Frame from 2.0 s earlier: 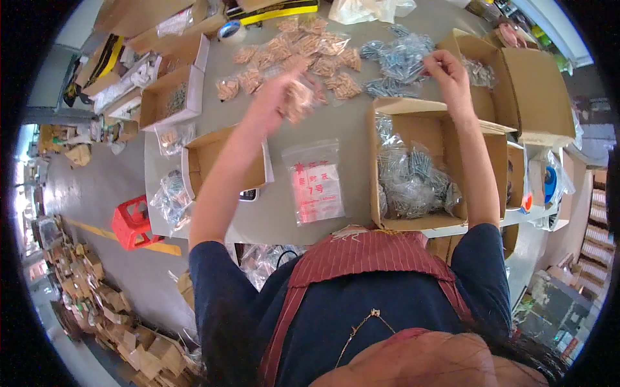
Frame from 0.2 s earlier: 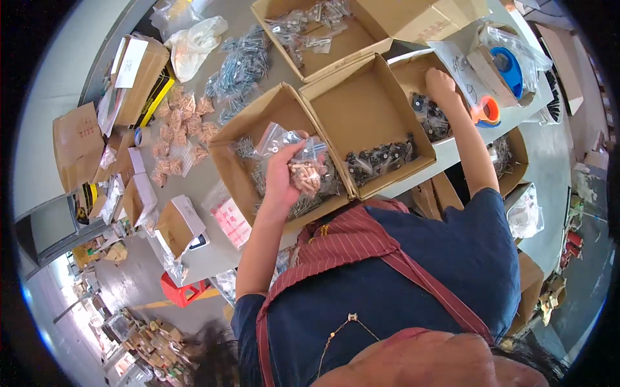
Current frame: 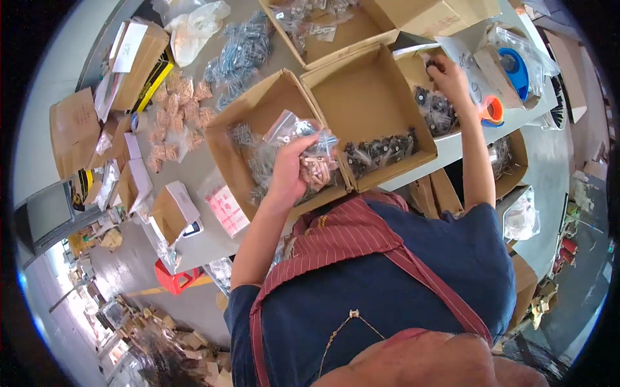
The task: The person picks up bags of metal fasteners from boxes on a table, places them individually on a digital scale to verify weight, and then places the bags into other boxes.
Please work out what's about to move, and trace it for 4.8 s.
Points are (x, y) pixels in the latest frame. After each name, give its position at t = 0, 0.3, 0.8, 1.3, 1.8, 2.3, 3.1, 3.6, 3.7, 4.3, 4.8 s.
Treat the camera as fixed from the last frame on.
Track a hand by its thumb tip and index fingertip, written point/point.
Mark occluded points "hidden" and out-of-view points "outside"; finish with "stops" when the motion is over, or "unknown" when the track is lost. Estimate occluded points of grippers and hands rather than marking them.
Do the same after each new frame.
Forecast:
small bag of wooden dowels: (316, 171) (331, 192) (276, 230) (263, 256) (241, 258) (220, 248) (169, 236) (169, 231) stops
small bag of bluish metal bolts: (323, 145) (341, 170) (275, 212) hidden hidden hidden hidden (155, 250) stops
small bag with hex key and white caps: (291, 129) (308, 144) (245, 195) (239, 215) (223, 219) hidden hidden hidden hidden hidden hidden
small bag of black plastic parts: (431, 66) (347, 132) (268, 177) (267, 201) (265, 216) hidden hidden (171, 200) stops
small bag of silver screws: hidden hidden hidden (292, 174) (240, 181) (213, 209) (161, 211) (172, 210) stops
pack of zip bags with red-printed label: (226, 207) (226, 207) (226, 207) (226, 207) (226, 207) (226, 207) (226, 207) (226, 207) (226, 207) (226, 207) (234, 196)
left hand: (313, 134)/(319, 124) (338, 149)/(339, 136) (265, 191)/(277, 184) (253, 223)/(264, 203) (237, 232)/(244, 202) (202, 207)/(222, 205) (166, 223)/(164, 217) (140, 232)/(137, 228) (158, 226)/(153, 223) (237, 196)/(234, 195) (257, 207)/(243, 202)
right hand: (429, 70)/(430, 67) (354, 140)/(354, 130) (376, 132)/(374, 123) (313, 173)/(296, 172) (245, 178)/(251, 176) (296, 137)/(289, 128) (272, 85)/(268, 77) (335, 101)/(328, 94) (331, 109)/(325, 102) (252, 162)/(247, 159) (214, 166)/(212, 163)

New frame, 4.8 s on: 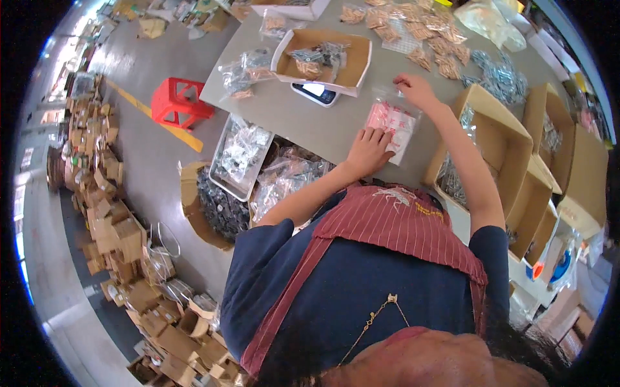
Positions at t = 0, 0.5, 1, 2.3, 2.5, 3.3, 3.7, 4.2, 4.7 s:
pack of zip bags with red-printed label: (390, 126) (389, 129) (386, 132) (397, 145) (405, 148) (405, 149) (408, 149) (403, 151) (427, 123)
left hand: (391, 155)/(389, 138) (373, 148)/(380, 137) (318, 68)/(311, 71) (353, 126)/(321, 102) (377, 151)/(368, 132) (391, 156)/(377, 128) (390, 153)/(379, 127) (386, 155)/(378, 130) (401, 160)/(417, 135)
right hand: (400, 89)/(396, 83) (399, 101)/(396, 96) (404, 101)/(403, 96) (423, 139)/(416, 138) (431, 148)/(417, 145) (419, 156)/(419, 153) (428, 139)/(430, 134) (421, 157)/(422, 152) (453, 105)/(449, 94)

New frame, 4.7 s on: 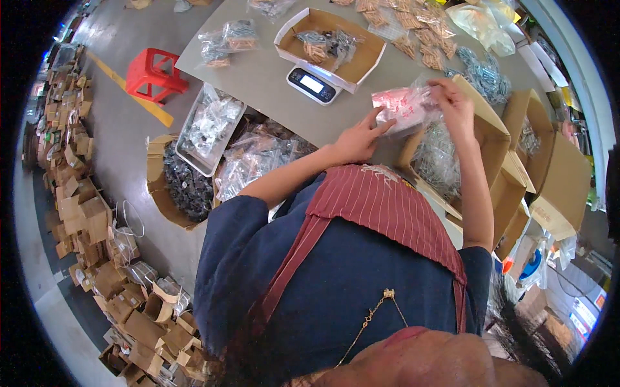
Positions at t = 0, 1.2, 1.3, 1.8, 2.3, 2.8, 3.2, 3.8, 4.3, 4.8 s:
small bag of wooden dowels: (315, 51) (315, 51) (315, 51) (315, 51) (315, 51) (315, 51) (315, 51) (319, 46) (338, 94) (347, 116)
pack of zip bags with red-printed label: (405, 107) (399, 92) stops
clear zip bag: (387, 145) (372, 140) (367, 146) (364, 174) (331, 164) (280, 150) (276, 126) (278, 111) (318, 108) (301, 115)
left hand: (374, 143)/(393, 120) (349, 117)/(341, 102) (351, 128)/(340, 115) (385, 176)/(383, 184) (352, 177)/(352, 175) (309, 170)/(300, 166) (297, 151)/(287, 140) (268, 109)/(264, 114) (308, 92)/(307, 98) (323, 103)/(319, 94)
right hand: (434, 92)/(431, 82) (391, 152)/(392, 149) (392, 153)/(393, 151) (390, 185)/(394, 189) (364, 181)/(365, 174) (324, 156)/(309, 143) (313, 113)/(300, 99) (321, 44)/(317, 37) (342, 89)/(342, 79) (342, 101)/(334, 96)

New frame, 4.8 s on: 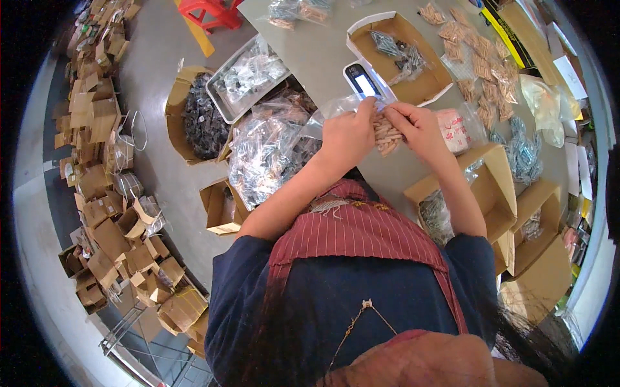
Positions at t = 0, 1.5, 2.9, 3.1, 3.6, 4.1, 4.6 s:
small bag of bluish metal bolts: (386, 44) (391, 109) (383, 144) (382, 145) hidden hidden hidden
small bag with hex key and white caps: (409, 70) (409, 70) (401, 76) (399, 78) (414, 122) (433, 150) (431, 156)
clear zip bag: (344, 114) (379, 126) (384, 146) (383, 146) (397, 156) (403, 160) (405, 164)
left hand: (370, 114)/(371, 102) (367, 107)/(376, 119) (373, 141)/(368, 139) (373, 135)/(365, 136) (386, 133)/(382, 145) (391, 142)/(384, 157) (393, 147)/(387, 160)
right hand: (388, 121)/(383, 110) (416, 100)/(405, 95) (409, 77)/(406, 68) (408, 73)/(406, 69) (436, 111)/(423, 107) (449, 124)/(436, 129) (451, 134)/(434, 135)

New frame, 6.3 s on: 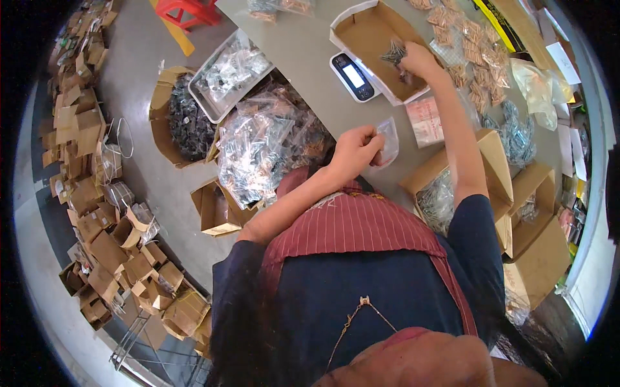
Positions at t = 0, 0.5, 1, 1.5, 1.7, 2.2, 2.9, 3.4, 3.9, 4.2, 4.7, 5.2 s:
small bag of black plastic parts: (402, 64) (417, 54) (420, 146) (438, 175) (445, 190) (445, 191) (433, 194) (410, 175) hidden hidden hidden (398, 169)
small bag of silver screws: (393, 53) (402, 50) (409, 128) (423, 153) (434, 166) (431, 166) (417, 170) hidden hidden hidden (397, 148) hidden
clear zip bag: (385, 143) (386, 145) (398, 153) (401, 155) (404, 157) (408, 162) (406, 162) (402, 161) (397, 157) (405, 151) (394, 144) (399, 161)
left hand: (381, 138)/(377, 149) (383, 136)/(381, 146) (387, 135)/(387, 149) (394, 139)/(391, 154) (397, 140)/(393, 157) (399, 141)/(393, 156) (397, 142)/(393, 155) (403, 147)/(393, 150) (399, 148)/(394, 153) (401, 157)/(397, 156) (391, 137)/(381, 141) (379, 133)/(379, 124)
right hand: (405, 56)/(406, 47) (414, 58)/(413, 48) (415, 140)/(419, 123) (442, 166)/(438, 153) (448, 179)/(443, 165) (446, 182)/(440, 167) (433, 186)/(428, 176) (418, 168)/(418, 162) (396, 155)/(403, 139) (410, 153)/(425, 132) (390, 172)/(395, 164) (427, 180)/(430, 176)

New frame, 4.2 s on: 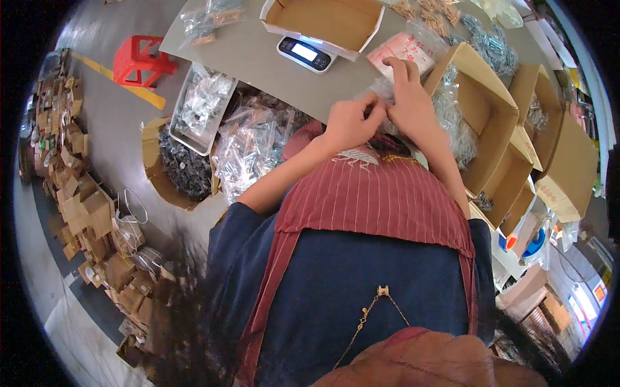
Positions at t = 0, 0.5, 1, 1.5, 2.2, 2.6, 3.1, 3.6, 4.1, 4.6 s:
small bag of wooden dowels: hidden hidden hidden hidden hidden hidden hidden hidden (375, 139) (252, 51)
clear zip bag: (383, 97) (371, 96) (381, 107) (378, 103) (378, 105) (371, 106) (378, 110) (380, 107) (382, 108) (256, 37)
left hand: (381, 104)/(377, 106) (363, 89)/(357, 98) (348, 89)/(344, 82) (362, 90)/(360, 83) (369, 91)/(372, 85) (362, 90)/(363, 84) (349, 83)/(346, 78) (351, 90)/(349, 80) (362, 87)/(392, 95) (238, 28)/(265, 29)
right hand: (390, 98)/(393, 70) (379, 125)/(382, 116) (416, 115)/(418, 108) (400, 104)/(402, 99) (384, 95)/(386, 86) (381, 103)/(383, 94) (410, 118)/(413, 114) (411, 118)/(408, 114) (451, 80)/(437, 72) (502, 132)/(500, 122)

